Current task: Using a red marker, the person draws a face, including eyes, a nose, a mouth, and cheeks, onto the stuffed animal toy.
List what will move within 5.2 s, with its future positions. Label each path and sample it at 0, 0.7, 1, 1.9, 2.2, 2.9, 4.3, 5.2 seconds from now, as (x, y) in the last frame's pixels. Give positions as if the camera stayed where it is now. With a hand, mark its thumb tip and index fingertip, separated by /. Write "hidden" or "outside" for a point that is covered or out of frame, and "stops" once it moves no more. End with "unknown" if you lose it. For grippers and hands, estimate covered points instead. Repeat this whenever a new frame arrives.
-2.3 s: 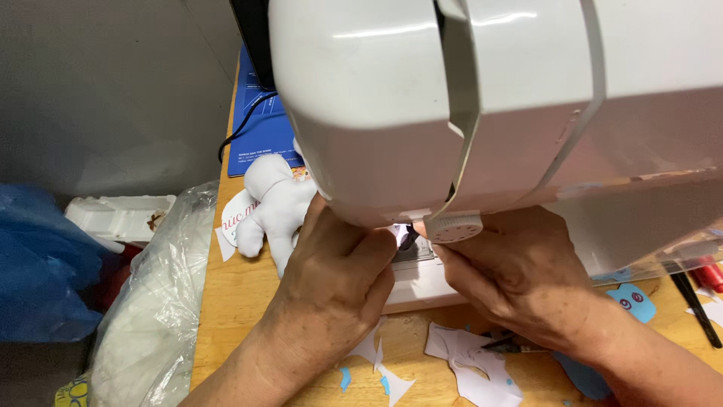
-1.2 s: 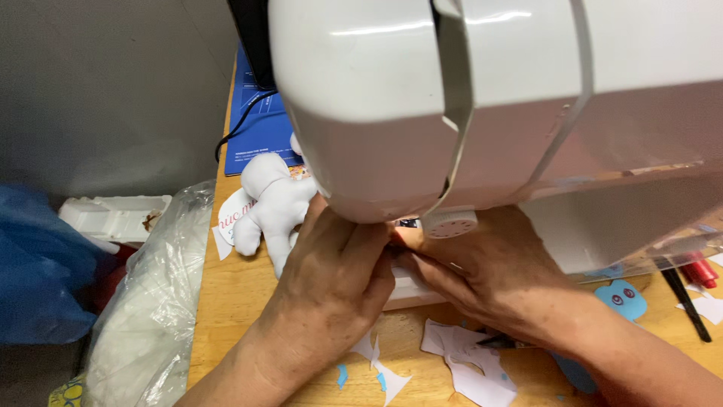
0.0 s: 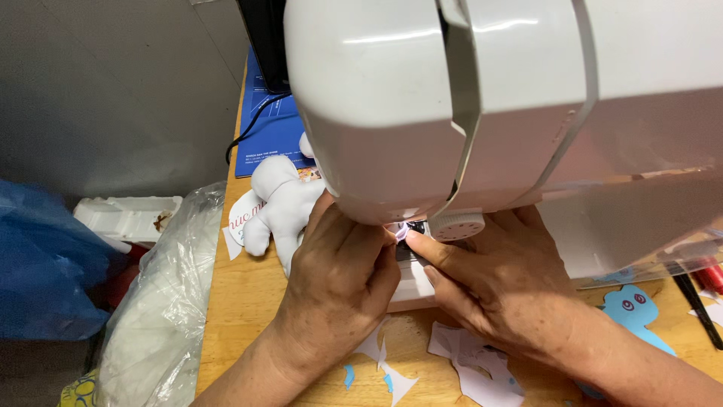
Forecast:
white stuffed fabric toy: (395, 234) (393, 235) (392, 233) (395, 282) (374, 290) stops
left hand: (378, 241)/(376, 260) (375, 244)/(375, 257) (379, 244)/(377, 259) (400, 310)/(404, 269) (411, 336)/(409, 264) (406, 329)/(398, 260) (415, 345)/(395, 278) (414, 343)/(403, 267)
right hand: (432, 271)/(403, 235) (435, 289)/(404, 241) (425, 281)/(395, 236) (429, 274)/(403, 241) (432, 280)/(398, 244) (444, 284)/(417, 234) (427, 284)/(385, 240) (417, 312)/(392, 250)

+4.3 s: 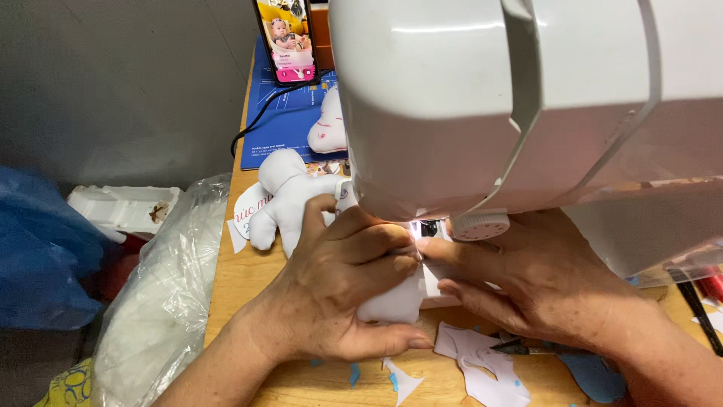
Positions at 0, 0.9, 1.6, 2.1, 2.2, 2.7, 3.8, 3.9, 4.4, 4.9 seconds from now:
white stuffed fabric toy: (393, 294) (392, 293) (391, 290) (389, 288) (388, 288) (386, 270) (416, 231) (416, 231) (411, 231) (409, 230)
left hand: (432, 345)/(412, 277) (431, 344)/(421, 266) (425, 341)/(413, 265) (422, 337)/(410, 263) (422, 337)/(407, 266) (405, 295)/(392, 268) (390, 250)/(395, 253) (394, 250)/(395, 252) (391, 254)/(388, 264) (396, 249)/(388, 257)
right hand: (443, 285)/(404, 238) (433, 312)/(410, 249) (451, 272)/(430, 242) (447, 280)/(427, 247) (446, 281)/(424, 249) (450, 277)/(437, 250) (444, 277)/(432, 253) (440, 280)/(430, 253) (438, 291)/(419, 237) (424, 251)/(416, 240)

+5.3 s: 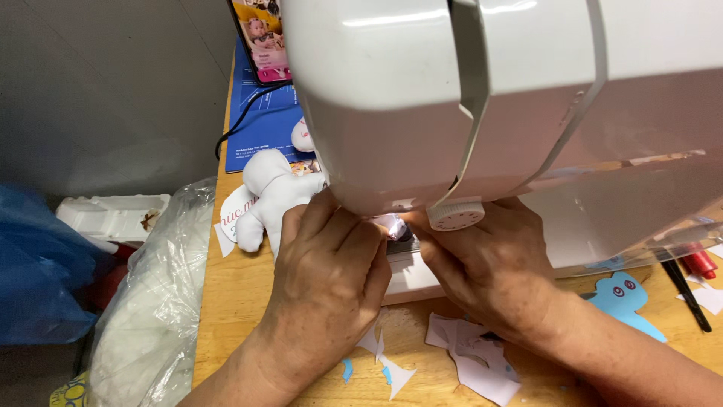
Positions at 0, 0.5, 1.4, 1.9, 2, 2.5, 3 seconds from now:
white stuffed fabric toy: (391, 226) (383, 234) (369, 246) (365, 252) (364, 255) (392, 223) (400, 224)
right hand: (424, 238)/(406, 221) (395, 232)/(404, 238) (421, 251)/(406, 234) (405, 243)/(386, 224) (406, 239)/(387, 223) (412, 239)/(404, 235) (422, 224)/(418, 202)

